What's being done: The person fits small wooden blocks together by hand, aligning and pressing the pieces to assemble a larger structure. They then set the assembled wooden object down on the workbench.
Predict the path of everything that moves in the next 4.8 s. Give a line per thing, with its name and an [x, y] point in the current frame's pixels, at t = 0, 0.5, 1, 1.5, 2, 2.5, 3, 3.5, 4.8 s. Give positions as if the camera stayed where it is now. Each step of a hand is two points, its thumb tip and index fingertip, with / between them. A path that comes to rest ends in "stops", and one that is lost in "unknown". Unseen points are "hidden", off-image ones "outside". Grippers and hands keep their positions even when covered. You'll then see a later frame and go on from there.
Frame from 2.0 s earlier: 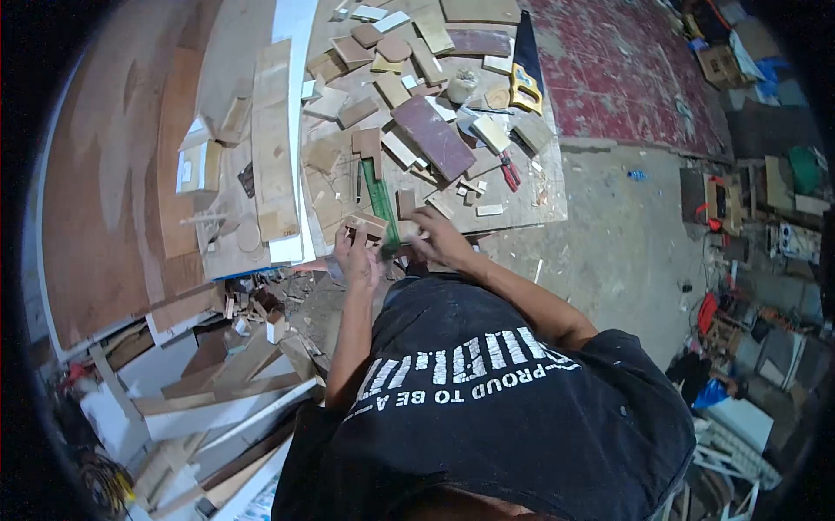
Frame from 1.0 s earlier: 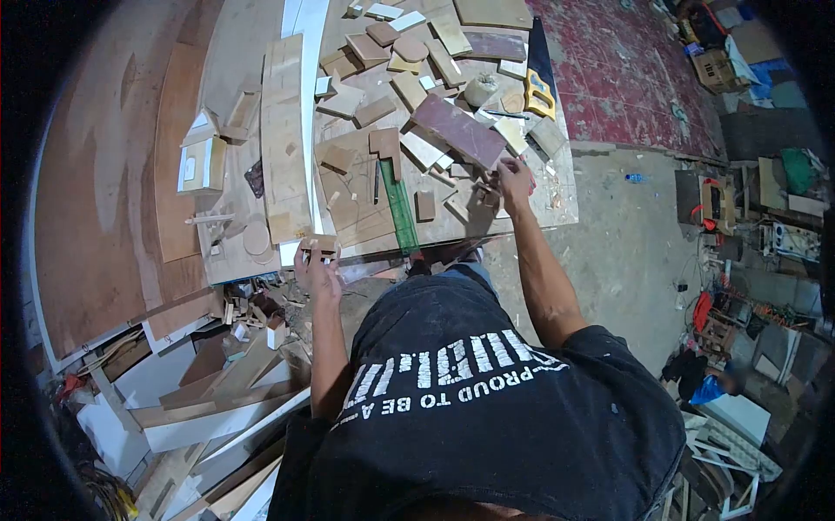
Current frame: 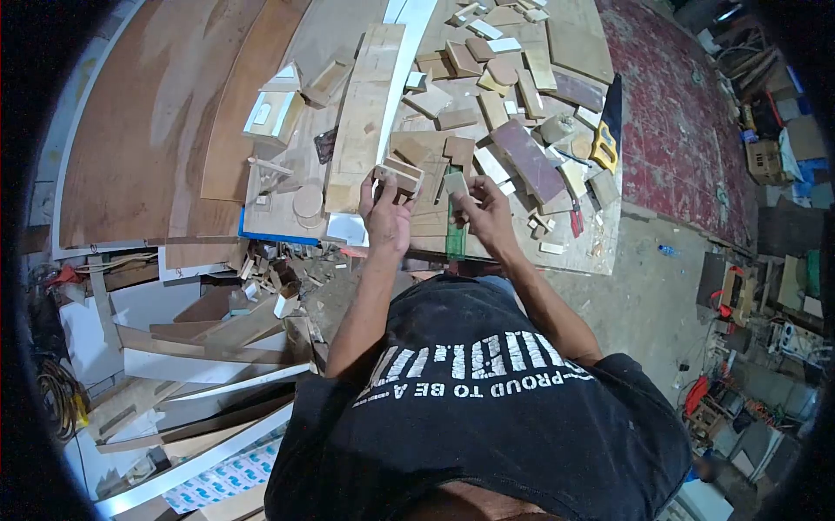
small wooden block assembly: [399, 176] [417, 148] [430, 144] [430, 142] [435, 138] [432, 134] [418, 128] [423, 130] [437, 140]
small flat wooden panel: [457, 186] [453, 172] [462, 182] [462, 182] [464, 176] [453, 166] [443, 152] [449, 157] [478, 161]
left hand: [392, 177]/[384, 166] [414, 159]/[392, 140] [432, 151]/[411, 124] [433, 148]/[412, 121] [436, 145]/[418, 119] [432, 138]/[421, 120] [413, 132]/[409, 120] [418, 133]/[407, 122] [442, 151]/[418, 126]
right hand: [455, 194]/[456, 189] [447, 182]/[457, 169] [457, 186]/[469, 169] [457, 185]/[468, 168] [463, 179]/[469, 164] [460, 168]/[470, 156] [443, 164]/[457, 147] [450, 166]/[462, 148] [467, 173]/[472, 154]

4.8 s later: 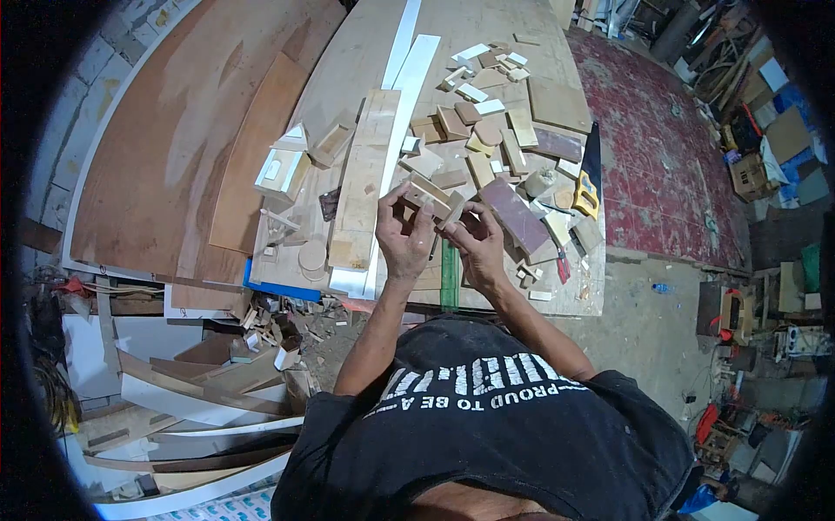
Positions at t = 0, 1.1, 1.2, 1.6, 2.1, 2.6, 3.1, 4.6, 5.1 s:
small wooden block assembly: [425, 197] [427, 202] [427, 200] [431, 201] [426, 202] [426, 202] [425, 202] [486, 221] [500, 230]
small flat wooden panel: [453, 210] [454, 213] [454, 212] [457, 212] [453, 214] [453, 214] [453, 215] [509, 237] [521, 247]
left hand: [430, 207]/[410, 185] [428, 207]/[409, 182] [430, 208]/[410, 183] [435, 209]/[414, 182] [427, 208]/[405, 186] [426, 209]/[407, 188] [418, 206]/[407, 187] [488, 219]/[474, 207] [506, 230]/[490, 213]
right hand: [452, 225]/[457, 208] [454, 219]/[459, 213] [453, 221]/[458, 214] [460, 221]/[462, 212] [456, 224]/[459, 215] [455, 225]/[459, 219] [451, 227]/[455, 220] [513, 245]/[515, 238] [526, 255]/[529, 246]

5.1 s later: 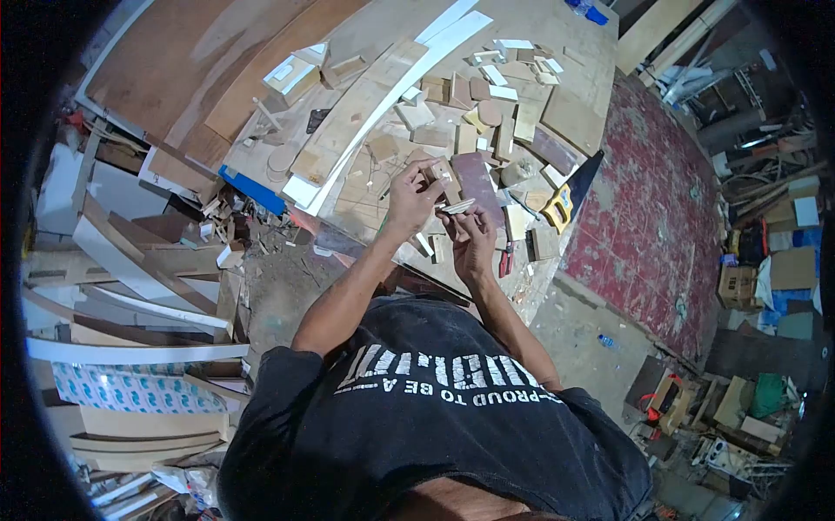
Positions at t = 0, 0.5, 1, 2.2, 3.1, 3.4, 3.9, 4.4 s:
small wooden block assembly: [442, 180] [427, 179] [429, 174] [433, 175] [378, 166] [360, 152] [361, 128] [358, 119]
small flat wooden panel: [458, 206] [440, 204] [439, 200] [450, 195] [399, 188] [381, 171] [378, 147] [376, 140]
left hand: [447, 181]/[440, 161] [430, 180]/[426, 164] [431, 173]/[430, 156] [435, 173]/[430, 159] [385, 170]/[375, 144] [365, 155]/[360, 133] [355, 134]/[353, 111] [349, 125]/[348, 102]
right hand: [459, 216]/[466, 209] [444, 213]/[447, 210] [444, 209]/[448, 205] [457, 203]/[461, 198] [401, 192]/[406, 186] [382, 174]/[390, 168] [376, 157]/[384, 152] [373, 149]/[381, 144]

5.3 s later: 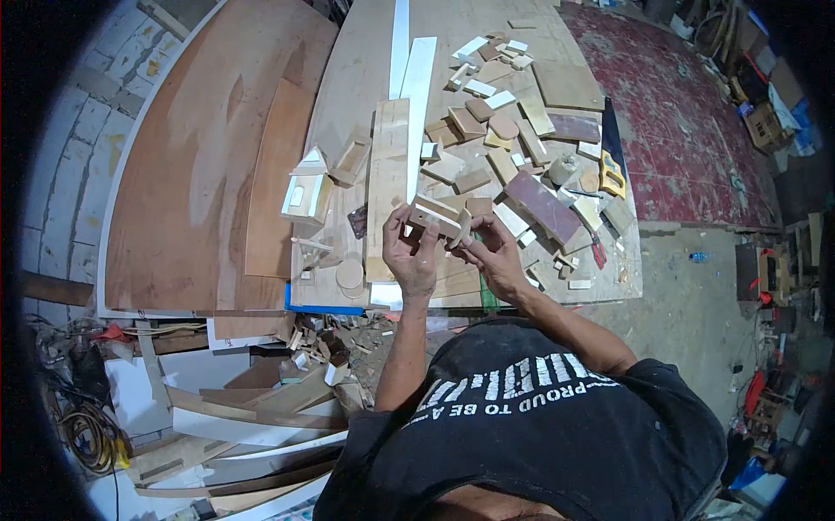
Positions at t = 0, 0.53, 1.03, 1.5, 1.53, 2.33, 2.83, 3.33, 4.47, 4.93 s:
small wooden block assembly: [434, 218] [432, 229] [409, 264] [413, 243] [413, 242] [417, 242] [412, 258] [405, 254] [438, 226] [444, 224]
small flat wooden panel: [462, 228] [472, 248] [473, 246] [441, 252] [442, 251] [494, 232] [516, 224] [477, 243] [467, 239] [472, 235]
left hand: [434, 225]/[410, 206] [430, 226]/[413, 211] [409, 262]/[398, 250] [423, 246]/[410, 228] [424, 245]/[411, 227] [429, 246]/[415, 226] [418, 256]/[403, 242] [404, 254]/[390, 240] [444, 233]/[419, 209] [451, 231]/[429, 206]
right hand: [466, 239]/[469, 227] [473, 252]/[476, 241] [463, 251]/[466, 237] [432, 261]/[435, 246] [433, 260]/[436, 245] unknown

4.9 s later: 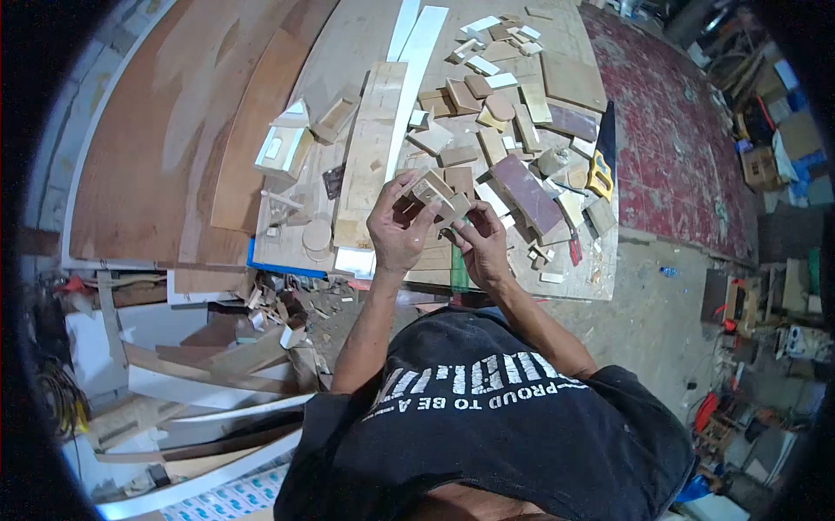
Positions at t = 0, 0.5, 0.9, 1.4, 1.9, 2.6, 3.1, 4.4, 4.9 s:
small wooden block assembly: [429, 195] [431, 195] [436, 192] [472, 193] [507, 196] [544, 216] [534, 231] [420, 257] [439, 261]
small flat wooden panel: [455, 211] [451, 209] [458, 215] [488, 208] [517, 209] [536, 224] [558, 220] [552, 232] [552, 232]
thin dark saw blade: hidden hidden hidden hidden hidden hidden hidden [471, 290] [492, 294]
left hand: [435, 204]/[416, 174] [437, 201]/[414, 170] [442, 197]/[423, 171] [475, 191]/[460, 176] [512, 195]/[497, 176] [550, 218]/[534, 190] [542, 236]/[529, 205] [424, 259]/[423, 240] [442, 261]/[437, 244]
right hand: [458, 221]/[463, 206] [461, 220]/[464, 206] [466, 219]/[468, 208] [495, 215]/[497, 212] [533, 221]/[533, 215] [561, 245]/[562, 234] [587, 236]/[581, 212] [490, 292]/[493, 279] [522, 307]/[524, 299]

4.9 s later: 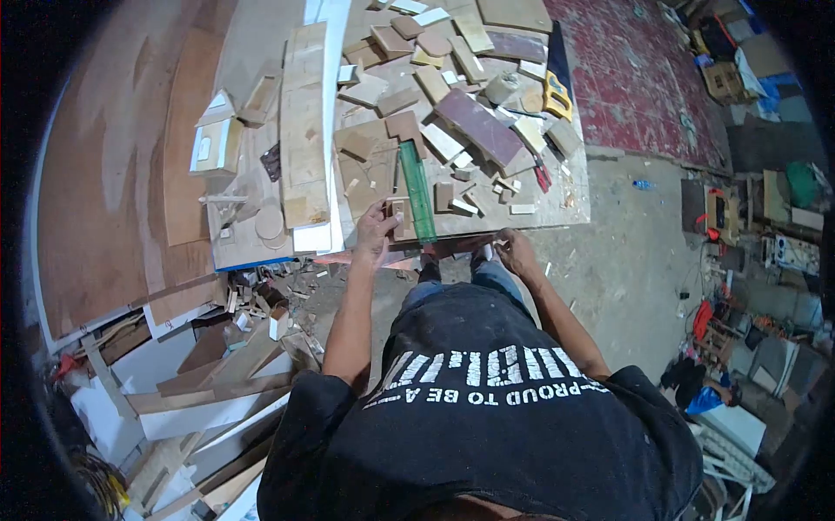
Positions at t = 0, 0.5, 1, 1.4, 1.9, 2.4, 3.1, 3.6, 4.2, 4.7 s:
small wooden block assembly: [398, 218] [439, 237] [469, 253] [499, 233] [520, 216] [528, 219] [519, 218] [520, 218] [524, 213] [527, 217]
small white wooden block: [522, 208] [520, 209] [458, 175] [517, 183] [531, 190] stops
thin dark saw blade: [463, 238] [488, 232] [488, 232] [488, 232] [540, 228] [538, 213] [522, 213] stops
left hand: [401, 217]/[392, 199] [445, 235]/[431, 218] [475, 255]/[454, 243] [508, 237]/[493, 223] [524, 222]/[515, 207] [528, 213]/[519, 207] [525, 218]/[521, 210] [525, 219]/[522, 211] stops
right hand: [497, 246]/[497, 238] [529, 218]/[528, 205] [480, 189]/[472, 182] [534, 182]/[533, 179] [569, 225]/[564, 224] [557, 217]/[551, 211] [535, 230]/[533, 217] [538, 220]/[531, 216] stops

